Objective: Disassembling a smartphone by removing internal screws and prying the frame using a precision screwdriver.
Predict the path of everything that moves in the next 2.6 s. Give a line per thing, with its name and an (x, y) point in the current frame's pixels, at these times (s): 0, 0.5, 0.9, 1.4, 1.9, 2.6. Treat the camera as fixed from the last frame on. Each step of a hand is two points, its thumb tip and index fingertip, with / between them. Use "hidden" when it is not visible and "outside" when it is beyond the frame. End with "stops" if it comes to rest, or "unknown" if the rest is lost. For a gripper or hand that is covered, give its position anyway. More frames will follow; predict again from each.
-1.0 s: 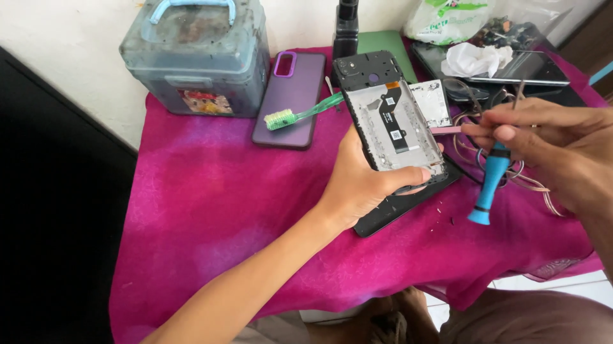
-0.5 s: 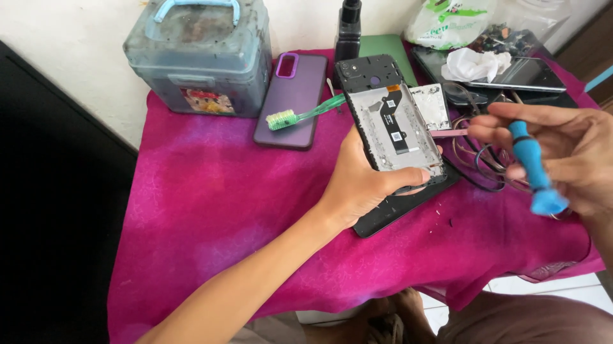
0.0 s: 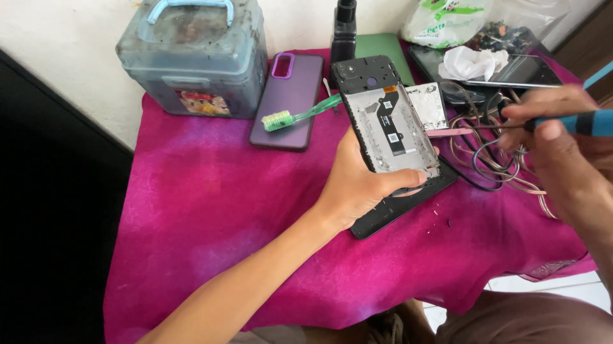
blue precision screwdriver: (578, 124) (543, 135) (540, 132) (536, 156) (540, 145) (538, 142)
right hand: (550, 123)/(514, 112) (500, 148)/(504, 136) (495, 151)/(499, 139) (464, 180)/(480, 167) (516, 172)/(505, 153) (477, 180)/(508, 138)

